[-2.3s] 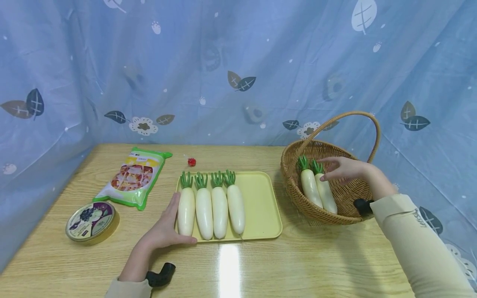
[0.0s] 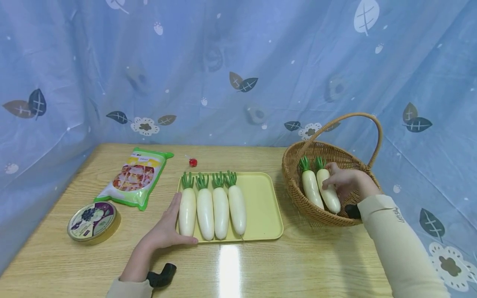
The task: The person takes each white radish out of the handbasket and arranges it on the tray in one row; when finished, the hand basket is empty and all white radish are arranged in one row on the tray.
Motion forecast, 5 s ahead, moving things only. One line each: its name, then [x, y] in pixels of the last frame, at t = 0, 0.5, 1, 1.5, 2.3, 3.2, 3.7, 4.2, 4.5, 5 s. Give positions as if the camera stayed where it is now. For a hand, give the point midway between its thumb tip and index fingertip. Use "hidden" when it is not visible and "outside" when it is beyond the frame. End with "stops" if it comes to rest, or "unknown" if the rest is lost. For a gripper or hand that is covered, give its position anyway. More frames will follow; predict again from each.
white radish with green top: [328, 189] [325, 176] [327, 177] [329, 183] [323, 208] [294, 221] [273, 220] [260, 213] [255, 208] [253, 206]
right hand: [325, 178] [325, 163] [327, 161] [329, 166] [322, 189] [291, 204] [269, 205] [257, 200] [253, 195] [251, 193]

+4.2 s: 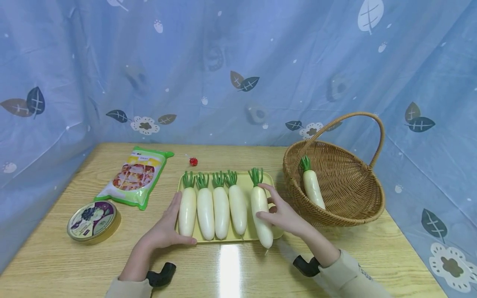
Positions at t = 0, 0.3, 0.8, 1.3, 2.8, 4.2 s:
white radish with green top: [261, 214] [256, 209] [254, 206] [250, 207] stops
right hand: [258, 200] [254, 195] [252, 193] [246, 194] [244, 196] [252, 192]

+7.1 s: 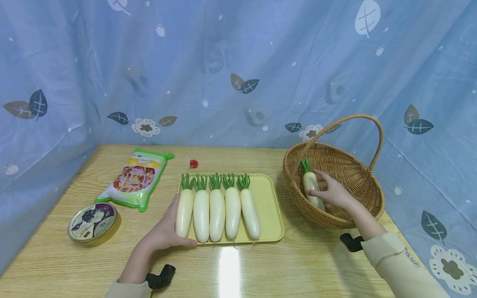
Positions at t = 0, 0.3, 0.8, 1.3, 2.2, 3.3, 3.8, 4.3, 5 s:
white radish with green top: [312, 189] [312, 189] [311, 188] [312, 190] [319, 189] [329, 184] [330, 194] [331, 202] [317, 218]
right hand: [312, 180] [312, 183] [312, 183] [312, 185] [319, 180] [332, 171] [333, 181] [333, 190] [317, 206]

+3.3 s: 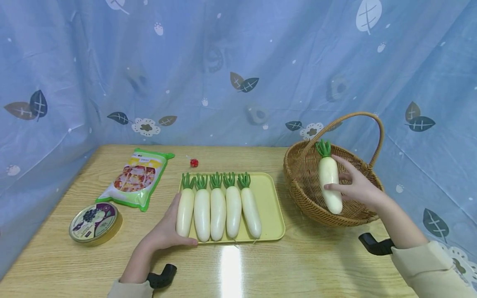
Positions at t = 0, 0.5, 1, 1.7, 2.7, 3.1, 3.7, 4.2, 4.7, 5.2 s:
white radish with green top: [329, 183] [331, 193] [332, 201] [317, 217] [287, 216] [276, 210] [268, 205] stops
right hand: [333, 170] [334, 179] [334, 188] [318, 205] [285, 205] [276, 200] [268, 195] [265, 196] stops

